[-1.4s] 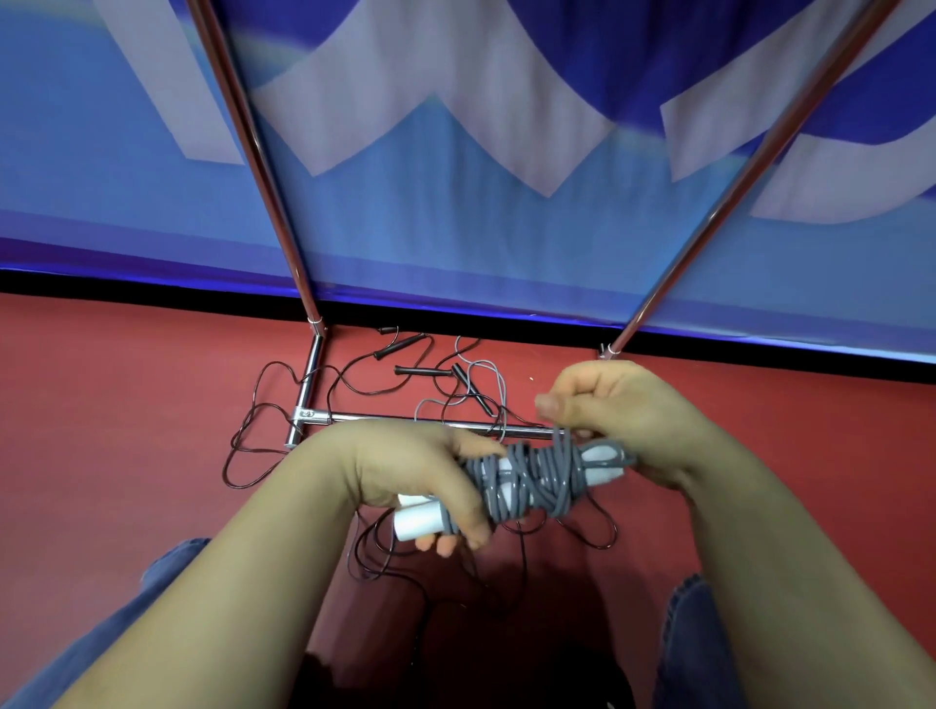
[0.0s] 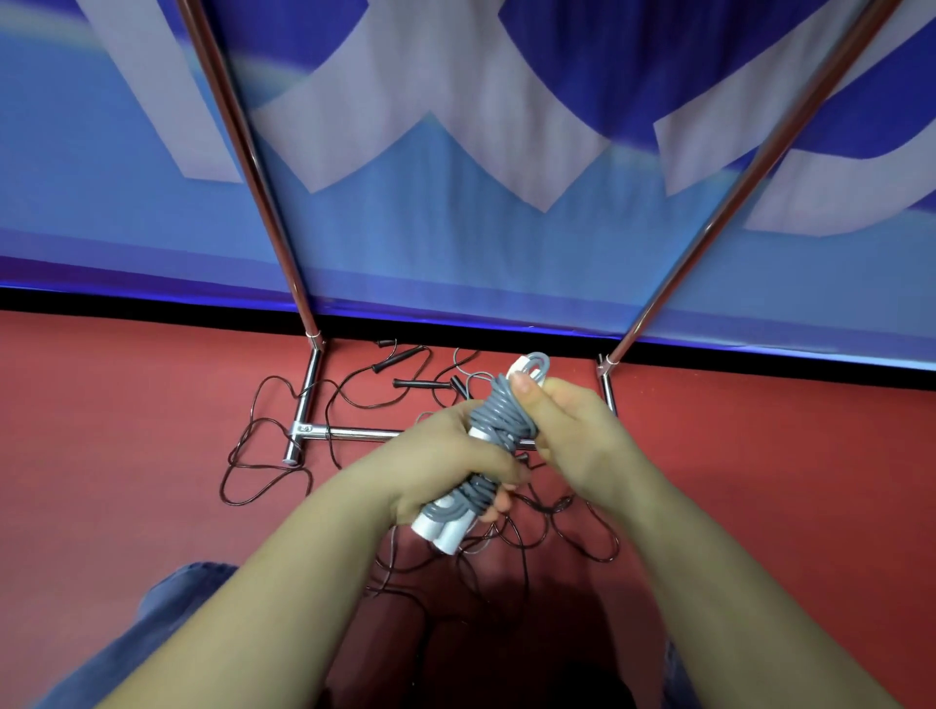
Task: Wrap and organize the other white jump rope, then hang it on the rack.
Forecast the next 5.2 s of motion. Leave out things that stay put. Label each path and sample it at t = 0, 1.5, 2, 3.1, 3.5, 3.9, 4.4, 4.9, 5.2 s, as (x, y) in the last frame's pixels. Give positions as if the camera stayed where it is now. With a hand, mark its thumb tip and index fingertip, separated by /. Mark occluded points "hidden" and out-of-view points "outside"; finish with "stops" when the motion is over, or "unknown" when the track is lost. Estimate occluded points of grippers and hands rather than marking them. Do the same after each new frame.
white jump rope with gray cord: (490, 439) (480, 450) (478, 451) (484, 459) (477, 453) (482, 460) (481, 451) stops
left hand: (524, 487)/(524, 448) (481, 362)/(507, 377) (496, 361)/(512, 393) (507, 373)/(519, 399) (498, 365)/(512, 396) (507, 375)/(525, 409) (505, 371)/(523, 388) (511, 366)/(527, 383) (513, 362)/(523, 390)
right hand: (507, 372)/(509, 420) (512, 379)/(491, 400) (511, 370)/(504, 353) (523, 376)/(525, 386) (505, 378)/(513, 363) (522, 380)/(513, 376) (520, 372)/(508, 380) (515, 374)/(523, 355) (510, 383)/(505, 365)

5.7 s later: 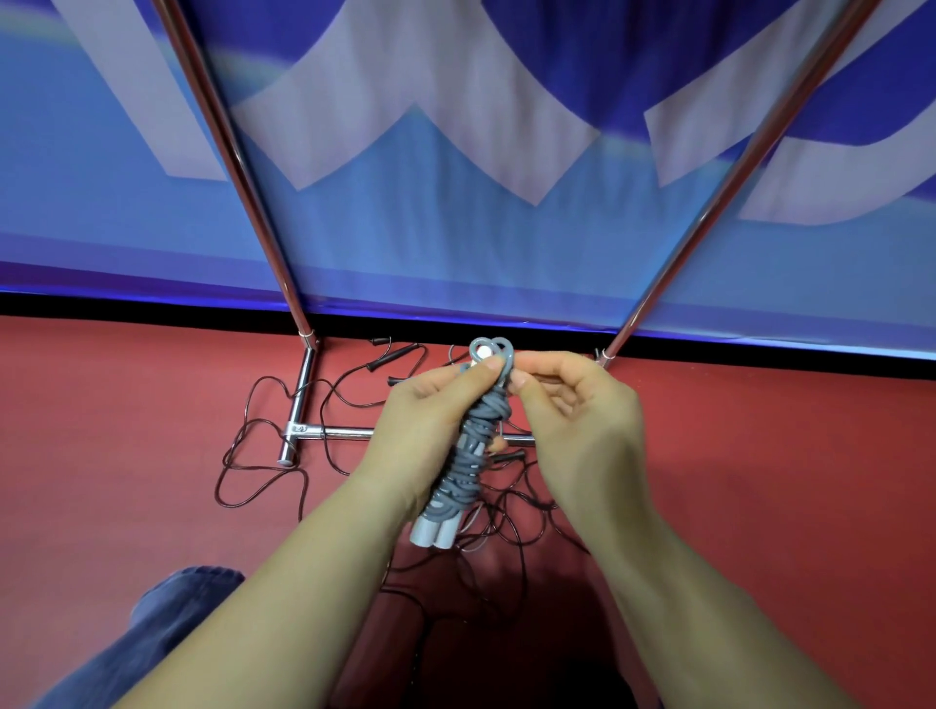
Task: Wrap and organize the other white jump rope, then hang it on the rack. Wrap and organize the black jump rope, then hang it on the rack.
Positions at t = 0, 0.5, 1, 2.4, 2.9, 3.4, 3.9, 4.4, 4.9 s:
white jump rope with gray cord: (468, 444) (491, 401) (553, 487) hidden hidden outside outside stops
left hand: (509, 363)/(520, 388) (537, 411)/(516, 368) (700, 707)/(650, 505) unknown
right hand: (513, 370)/(507, 355) (538, 364)/(526, 369) (666, 377)/(637, 398) unknown

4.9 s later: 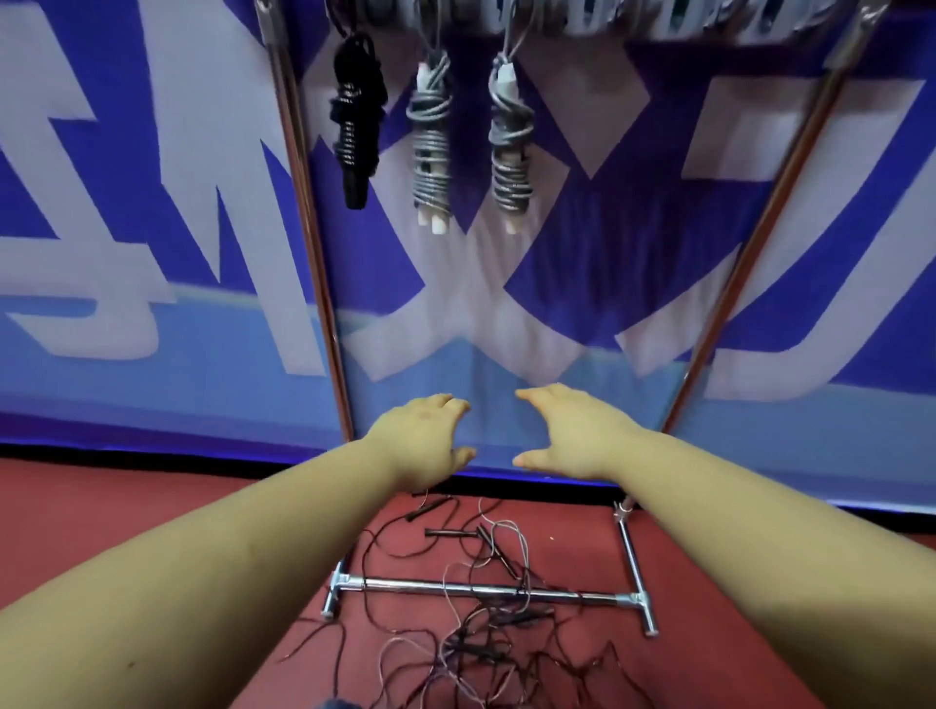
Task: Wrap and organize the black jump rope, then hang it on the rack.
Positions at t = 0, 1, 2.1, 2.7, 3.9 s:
black jump rope: (497, 658) (497, 658) (508, 573) (502, 595) (496, 555)
left hand: (475, 446)/(470, 397) (475, 617)/(470, 594) (501, 547)/(500, 550) (527, 603)/(506, 605) (523, 544)/(521, 582)
right hand: (509, 458)/(515, 383) (498, 622)/(507, 597) (534, 542)/(542, 552) (529, 536)/(528, 553) (556, 521)/(556, 520)

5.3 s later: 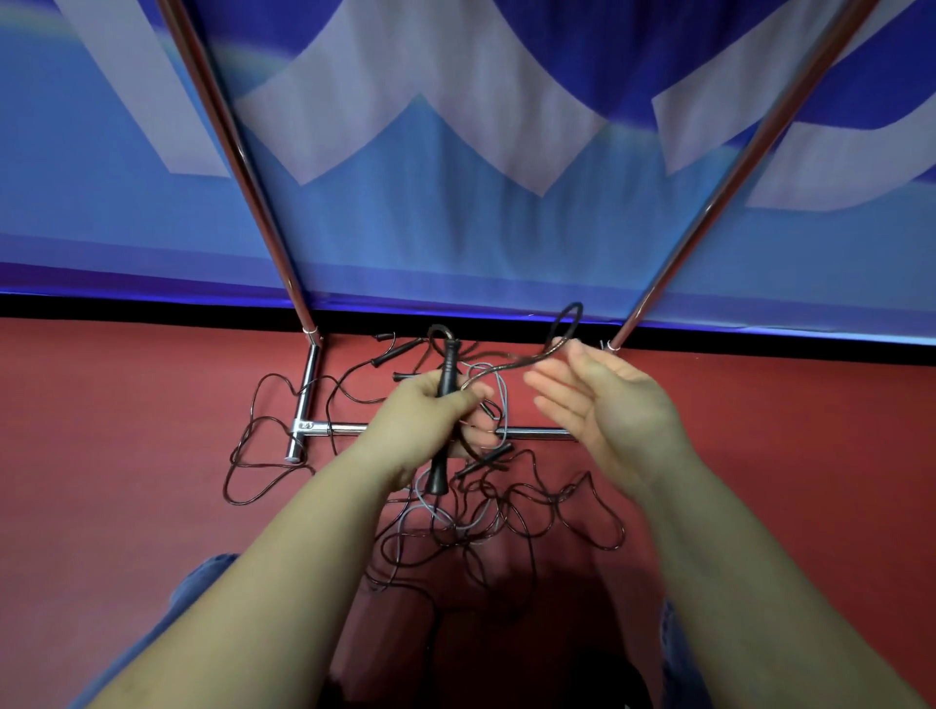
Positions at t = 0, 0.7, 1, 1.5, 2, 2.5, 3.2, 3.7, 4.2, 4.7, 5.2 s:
black jump rope: (453, 421) (453, 419) (463, 422) (444, 414) (461, 430) (444, 417) (458, 430) (454, 416) (470, 431) (460, 426) (456, 396)
left hand: (485, 390)/(488, 394) (487, 383)/(490, 390) (489, 408)/(490, 414) (465, 360)/(482, 356) (480, 428)/(494, 430) (456, 344)/(476, 344) (491, 396)/(490, 402) (465, 355)/(482, 353) (503, 421)/(500, 434) (491, 383)/(496, 386) (439, 385)/(455, 381)
right hand: (556, 346)/(548, 340) (539, 371)/(535, 376) (559, 347)/(549, 347) (501, 416)/(506, 425) (579, 338)/(564, 347) (492, 429)/(498, 434) (554, 357)/(546, 355) (519, 398)/(516, 405) (547, 367)/(536, 369) (501, 413)/(507, 408) (585, 348)/(575, 360)

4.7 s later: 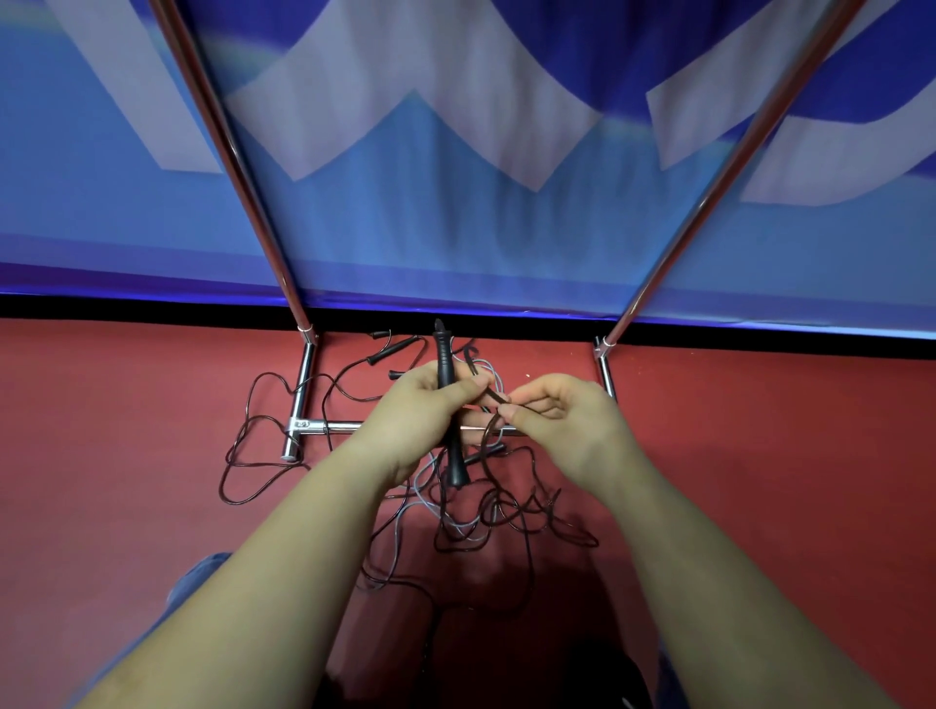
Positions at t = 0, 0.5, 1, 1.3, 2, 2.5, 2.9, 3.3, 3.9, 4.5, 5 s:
black jump rope: (456, 421) (452, 391) (471, 419) (476, 420) (429, 411) (442, 406) (473, 428) (441, 411) (471, 428) (449, 413) (464, 424)
left hand: (487, 377)/(493, 381) (435, 380)/(451, 377) (507, 390)/(527, 379) (517, 403)/(523, 410) (428, 338)/(441, 337) (445, 330)/(465, 328) (510, 402)/(523, 403) (451, 339)/(467, 332) (511, 405)/(517, 410) (466, 343)/(482, 343) (502, 391)/(504, 393)
right hand: (497, 408)/(504, 403) (581, 342)/(571, 354) (526, 363)/(531, 354) (541, 353)/(554, 342) (471, 419)/(479, 406) (489, 394)/(488, 402) (553, 347)/(564, 339) (479, 451)/(480, 457) (533, 355)/(535, 358) (488, 423)/(492, 426) (536, 354)/(533, 356)

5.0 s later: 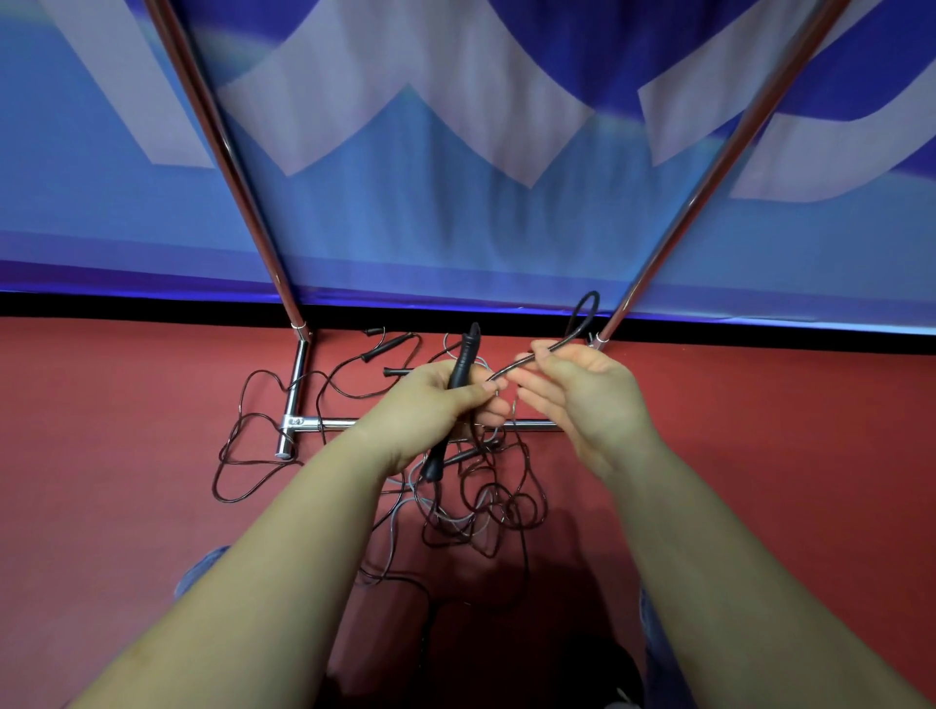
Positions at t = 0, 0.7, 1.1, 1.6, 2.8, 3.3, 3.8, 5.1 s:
black jump rope: (461, 417) (446, 410) (445, 410) (458, 418) (473, 424) (439, 408) (458, 409) (446, 412)
left hand: (497, 384)/(500, 386) (469, 345)/(482, 342) (470, 351)/(482, 344) (484, 395)/(500, 394) (504, 412)/(516, 410) (454, 342)/(469, 334) (482, 389)/(491, 385) (472, 362)/(483, 355)
right hand: (531, 346)/(528, 348) (474, 427)/(482, 421) (487, 392)/(495, 393) (503, 372)/(506, 373) (548, 339)/(535, 337) (488, 415)/(487, 407) (546, 340)/(541, 340) (520, 390)/(525, 350)

